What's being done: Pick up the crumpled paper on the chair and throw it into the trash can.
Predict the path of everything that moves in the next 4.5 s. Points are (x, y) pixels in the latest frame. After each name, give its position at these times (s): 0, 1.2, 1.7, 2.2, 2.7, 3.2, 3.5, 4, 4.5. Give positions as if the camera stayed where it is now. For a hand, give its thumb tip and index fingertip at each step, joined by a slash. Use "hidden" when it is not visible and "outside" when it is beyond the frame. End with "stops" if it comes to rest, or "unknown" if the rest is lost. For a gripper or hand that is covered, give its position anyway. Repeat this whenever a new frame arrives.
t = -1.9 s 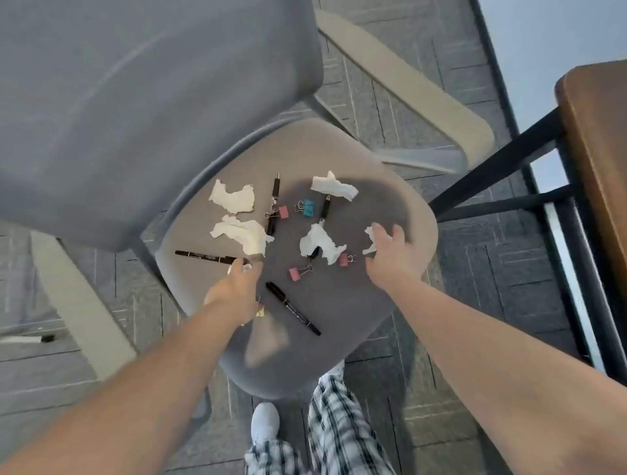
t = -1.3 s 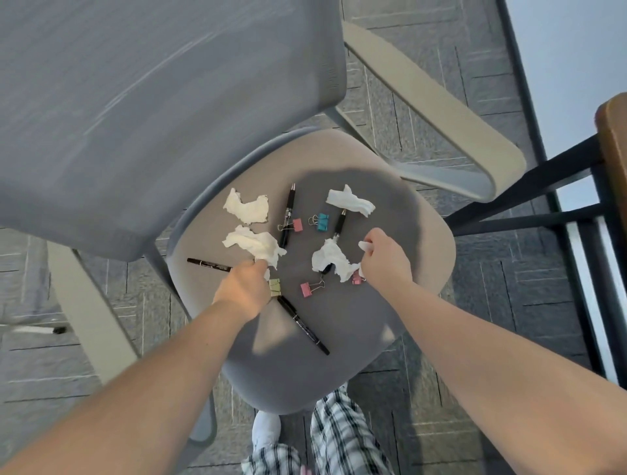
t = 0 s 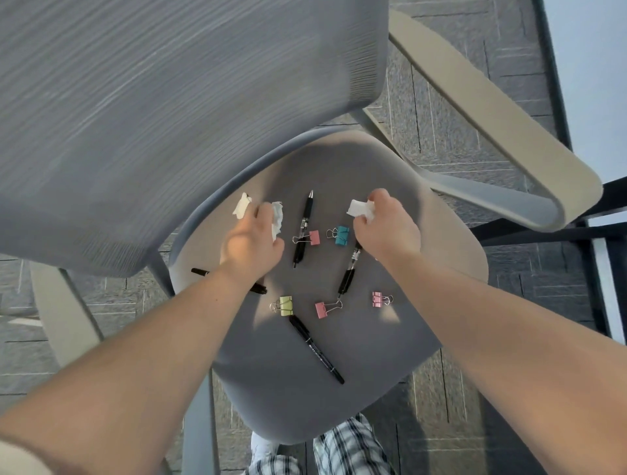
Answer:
crumpled white paper: (259, 211) (326, 275) outside outside outside outside outside hidden hidden
crumpled white paper: (362, 209) (411, 291) outside outside outside outside outside hidden hidden
left hand: (273, 233)/(266, 214) (328, 304)/(328, 292) outside outside outside outside outside outside outside
right hand: (368, 215)/(374, 205) (428, 313)/(433, 304) outside outside outside outside outside outside outside

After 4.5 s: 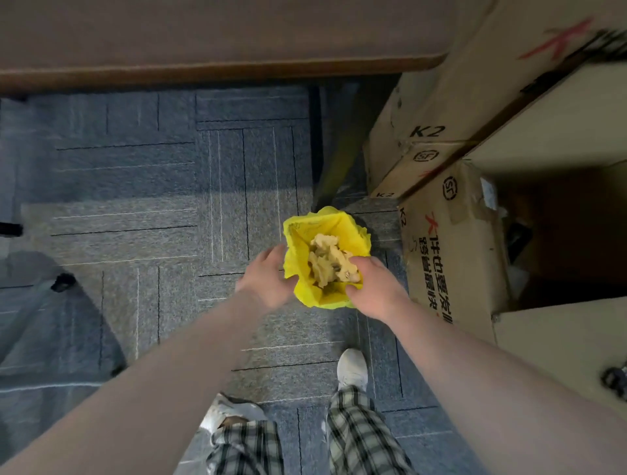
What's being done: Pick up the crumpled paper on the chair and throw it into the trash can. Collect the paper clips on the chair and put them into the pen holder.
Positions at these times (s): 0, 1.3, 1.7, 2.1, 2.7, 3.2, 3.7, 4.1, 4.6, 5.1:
left hand: (301, 275)/(284, 241) outside outside outside outside outside outside outside outside outside
right hand: (347, 283)/(349, 255) outside outside outside outside outside outside outside outside outside

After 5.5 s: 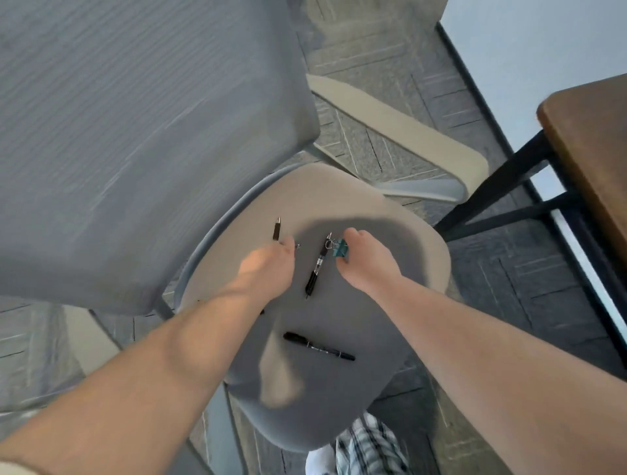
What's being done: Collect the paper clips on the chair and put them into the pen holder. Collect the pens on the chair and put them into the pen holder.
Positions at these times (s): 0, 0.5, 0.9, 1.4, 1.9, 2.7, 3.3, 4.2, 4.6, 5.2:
pink binder clip: (296, 245) (421, 285) outside outside outside hidden hidden hidden hidden hidden
teal binder clip: (340, 249) (512, 339) hidden hidden outside outside outside hidden hidden hidden
left hand: (282, 256)/(281, 248) (403, 292)/(400, 286) outside outside outside outside outside outside (350, 316)/(354, 243) (255, 330)/(259, 289)
right hand: (343, 254)/(348, 249) (503, 349)/(519, 338) outside unknown

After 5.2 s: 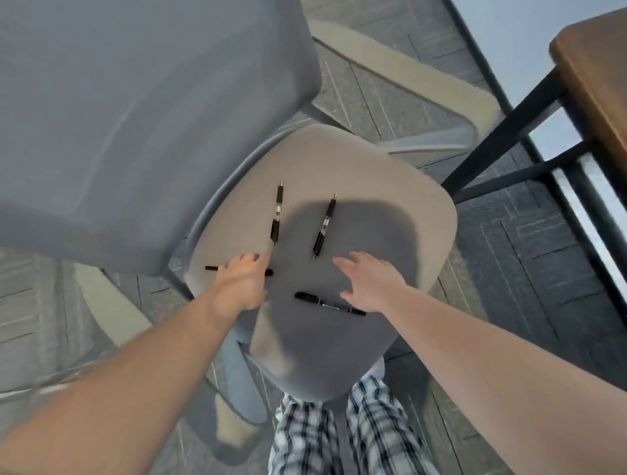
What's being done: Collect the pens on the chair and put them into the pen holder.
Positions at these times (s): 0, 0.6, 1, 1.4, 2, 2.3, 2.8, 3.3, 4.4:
black marker pen: (239, 269) (265, 262) (272, 205) (276, 192) (297, 202) (340, 198) outside hidden hidden
black marker pen: (330, 304) (314, 284) (325, 228) (330, 209) (345, 224) (389, 230) outside hidden hidden
black retractable pen: (277, 213) (277, 213) (277, 213) (280, 200) (304, 206) (345, 204) (596, 215) outside outside
black retractable pen: (324, 226) (324, 226) (324, 226) (324, 226) (342, 220) (385, 226) outside hidden outside
left hand: (266, 289)/(267, 251) (249, 271)/(253, 262) (264, 219)/(262, 215) (287, 214)/(265, 192) (284, 222)/(284, 215) (321, 214)/(322, 213) (589, 225)/(544, 221) outside outside
right hand: (342, 290)/(335, 255) (326, 286)/(324, 281) (332, 235)/(336, 235) (317, 222)/(338, 217) (352, 239)/(350, 234) (392, 248)/(387, 244) outside outside outside

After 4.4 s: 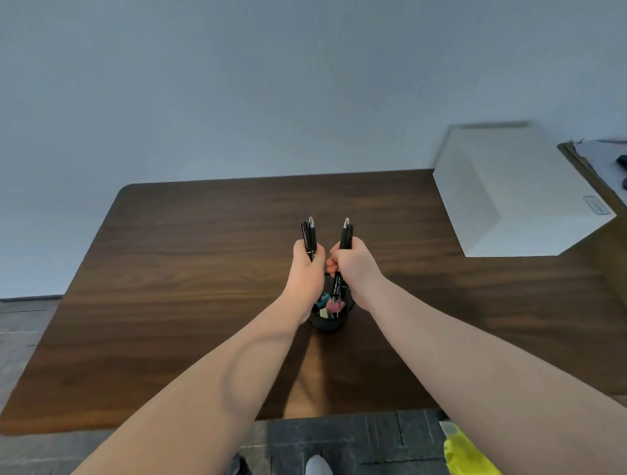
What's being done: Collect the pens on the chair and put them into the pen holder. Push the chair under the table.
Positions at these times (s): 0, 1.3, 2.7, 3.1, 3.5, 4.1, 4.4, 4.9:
left hand: (320, 243)/(321, 246) (318, 292)/(300, 256) unknown
right hand: (339, 256)/(332, 252) (344, 290)/(341, 247) unknown

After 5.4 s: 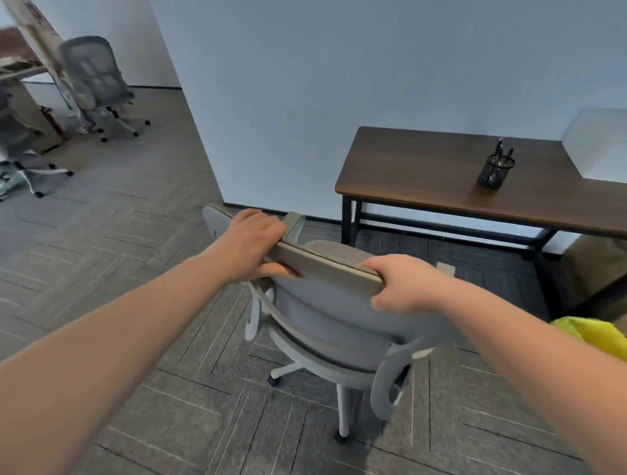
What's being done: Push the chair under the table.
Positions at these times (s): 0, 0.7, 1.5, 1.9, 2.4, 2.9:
gray office chair: (328, 309) (386, 313) (456, 309) (478, 303) (493, 292) (500, 286)
left hand: (301, 273)/(271, 245) (406, 276)/(380, 241) (541, 258)/(516, 224) (594, 248)/(567, 220) outside/(604, 216) outside
right hand: (373, 300)/(353, 285) (480, 299)/(477, 288) (603, 292)/outside outside outside outside

